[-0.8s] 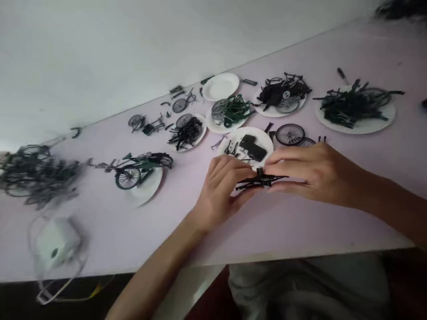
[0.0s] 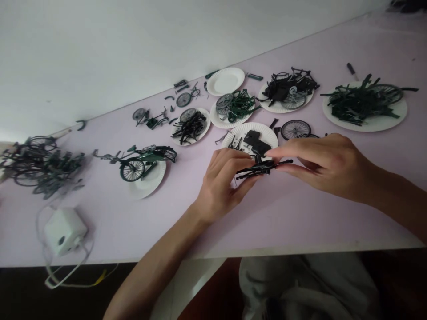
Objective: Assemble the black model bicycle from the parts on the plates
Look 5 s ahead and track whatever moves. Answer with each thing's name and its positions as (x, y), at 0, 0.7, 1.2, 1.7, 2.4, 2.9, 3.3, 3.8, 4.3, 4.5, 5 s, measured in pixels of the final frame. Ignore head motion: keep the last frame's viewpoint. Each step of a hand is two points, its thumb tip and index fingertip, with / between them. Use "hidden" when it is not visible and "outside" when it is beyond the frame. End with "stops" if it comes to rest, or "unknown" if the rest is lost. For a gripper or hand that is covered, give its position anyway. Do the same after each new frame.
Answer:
black model bicycle frame: (262, 167) (265, 172) (259, 169) (258, 169) (263, 167) (266, 171) (272, 173) (276, 184) (276, 177) (271, 174) (270, 173)
small dark-handled screwdriver: hidden (325, 162) hidden hidden (309, 161) (305, 161) hidden hidden hidden hidden hidden
left hand: (262, 176)/(256, 168) (264, 179)/(260, 173) (261, 174)/(255, 169) (261, 173)/(252, 171) (261, 170)/(257, 167) (261, 170)/(259, 171) (262, 170)/(263, 172) (266, 180)/(267, 184) (273, 183)/(272, 174) (269, 181)/(269, 171) (266, 178)/(264, 170)
right hand: (280, 168)/(269, 161) (284, 163)/(280, 170) (281, 164)/(277, 172) (281, 161)/(275, 170) (275, 164)/(268, 156) (269, 177)/(265, 166) (268, 181)/(268, 168) (272, 195)/(264, 177) (272, 184)/(270, 175) (272, 180)/(264, 174) (274, 179)/(264, 167)

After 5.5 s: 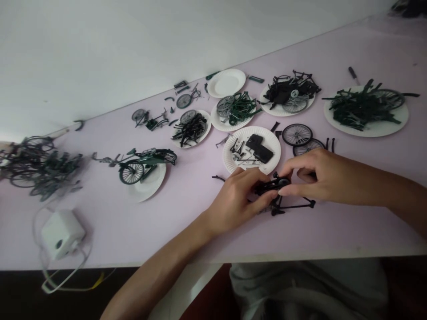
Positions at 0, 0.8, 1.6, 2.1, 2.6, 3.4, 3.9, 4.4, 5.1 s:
small dark-handled screwdriver: hidden hidden hidden hidden hidden (318, 147) hidden hidden (408, 192)
left hand: (275, 191)/(269, 188) (229, 153)/(231, 153) (219, 146)/(230, 128) (244, 168)/(244, 167) (228, 159)/(227, 154) (225, 170)/(216, 165) (226, 163)/(219, 162) (226, 160)/(217, 165) (197, 193)/(187, 218)
right hand: (277, 192)/(277, 184) (280, 193)/(278, 187) (286, 159)/(280, 157) (302, 136)/(292, 136) unknown

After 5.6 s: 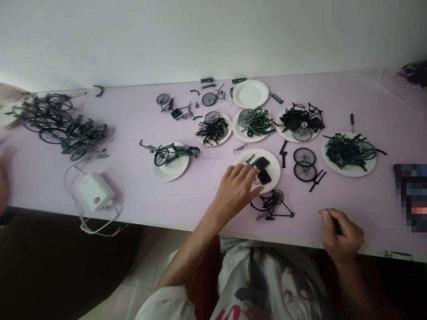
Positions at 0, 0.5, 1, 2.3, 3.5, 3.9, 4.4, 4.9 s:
small black square tray: (264, 177) (249, 169) (219, 184) stops
small dark-handled screwdriver: (336, 226) (335, 219) (336, 216) hidden hidden (300, 191) (297, 191) (296, 188)
left hand: (261, 185)/(257, 177) (250, 175)/(252, 175) (215, 182)/(214, 179) (230, 212)/(233, 209) (247, 211)/(243, 208) (272, 180)/(276, 182) (274, 189)/(279, 193) (280, 200)/(283, 203)
right hand: (323, 213)/(320, 215) (321, 210)/(318, 212) (323, 209)/(320, 212) (331, 207)/(324, 212) (328, 195)/(323, 195) (285, 193)/(284, 193) (286, 188)/(286, 191) (286, 186)/(284, 188)

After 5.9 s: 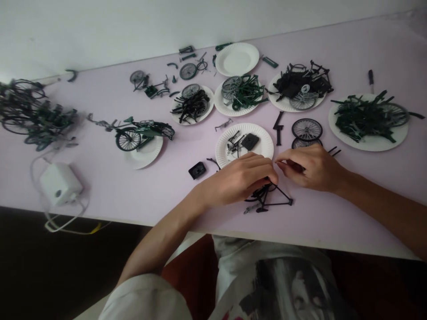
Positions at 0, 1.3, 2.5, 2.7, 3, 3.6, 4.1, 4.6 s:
left hand: (271, 178)/(275, 187) (236, 143)/(236, 146) (237, 140)/(238, 143) (239, 137)/(243, 135) (242, 129)/(241, 136) (245, 133)/(248, 138) (264, 164)/(271, 166) (267, 164)/(278, 161)

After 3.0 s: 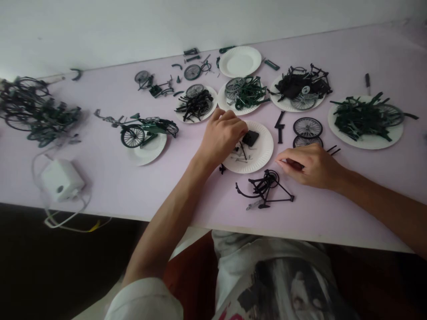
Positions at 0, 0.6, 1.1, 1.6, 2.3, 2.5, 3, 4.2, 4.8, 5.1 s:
small dark-handled screwdriver: (294, 164) (303, 159) (303, 162) (303, 161) (303, 160) (302, 161) (301, 161) (310, 163) (318, 167) hidden
left hand: (245, 127)/(244, 134) (248, 131)/(251, 135) (268, 159)/(275, 160) (270, 159)/(281, 156) (275, 161)/(276, 156) (275, 160)/(272, 158) (274, 163)/(269, 166) (275, 161)/(279, 158) (276, 164)/(279, 162) (276, 184)/(271, 169)
right hand: (280, 162)/(279, 165) (286, 156)/(284, 159) (285, 160)/(282, 163) (282, 159)/(279, 163) (281, 160)/(278, 162) (280, 160)/(278, 162) (279, 162)/(278, 163) (282, 160)/(282, 160) (286, 165)/(286, 159) (294, 178)/(291, 180)

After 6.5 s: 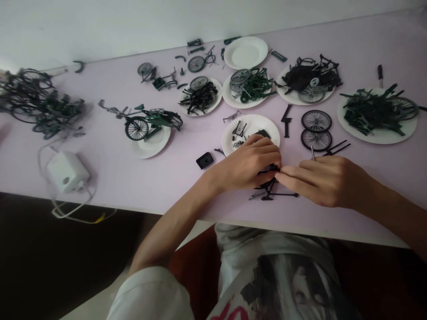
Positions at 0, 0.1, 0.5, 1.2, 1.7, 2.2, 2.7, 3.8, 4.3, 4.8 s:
small dark-handled screwdriver: (314, 156) (314, 155) (307, 152) (295, 147) (312, 158) (305, 160) (297, 168) stops
right hand: (290, 176)/(282, 181) (291, 176)/(283, 180) (295, 150)/(297, 160) (301, 149)/(288, 137) (303, 155)/(283, 157) (296, 160)/(292, 162) (289, 170)/(286, 169) (289, 166)/(283, 164) (289, 167)/(287, 165) (286, 168)/(289, 166)

